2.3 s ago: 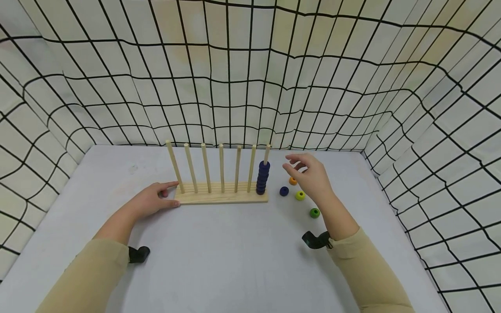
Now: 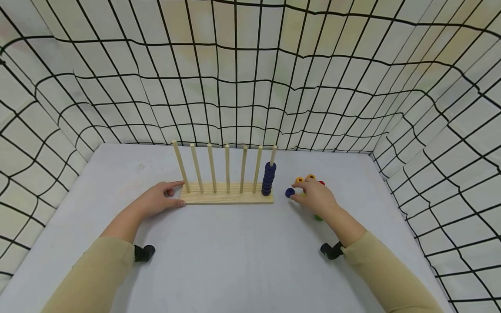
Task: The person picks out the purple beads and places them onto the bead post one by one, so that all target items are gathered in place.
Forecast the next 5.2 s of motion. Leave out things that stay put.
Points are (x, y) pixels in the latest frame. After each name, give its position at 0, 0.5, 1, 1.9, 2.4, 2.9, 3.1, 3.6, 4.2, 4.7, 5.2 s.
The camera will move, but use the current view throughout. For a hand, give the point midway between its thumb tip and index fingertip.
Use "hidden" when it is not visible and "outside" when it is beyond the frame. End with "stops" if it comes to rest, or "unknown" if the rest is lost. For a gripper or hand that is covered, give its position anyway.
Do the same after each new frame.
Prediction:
purple bead: (290, 193) (290, 192) (290, 193) (290, 189) (290, 186) (292, 184) (293, 181) (293, 176) (292, 169) (291, 165) (290, 161)
right hand: (281, 192) (280, 192) (279, 193) (279, 190) (280, 187) (281, 184) (281, 181) (282, 177) (281, 170) (280, 165) (279, 160)

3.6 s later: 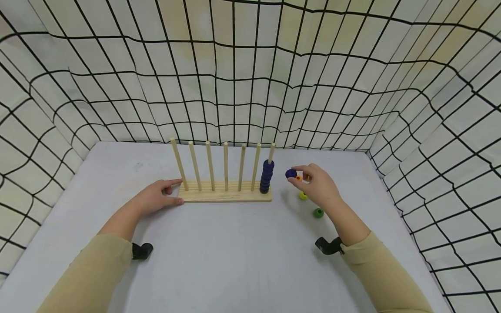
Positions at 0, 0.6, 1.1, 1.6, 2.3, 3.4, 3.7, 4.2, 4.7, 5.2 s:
purple bead: (291, 174) (290, 167) (289, 163) (287, 159) (284, 148) (276, 143) (273, 143) (273, 146) (273, 147) (269, 159)
right hand: (280, 175) (279, 168) (278, 163) (277, 158) (273, 149) (264, 143) stops

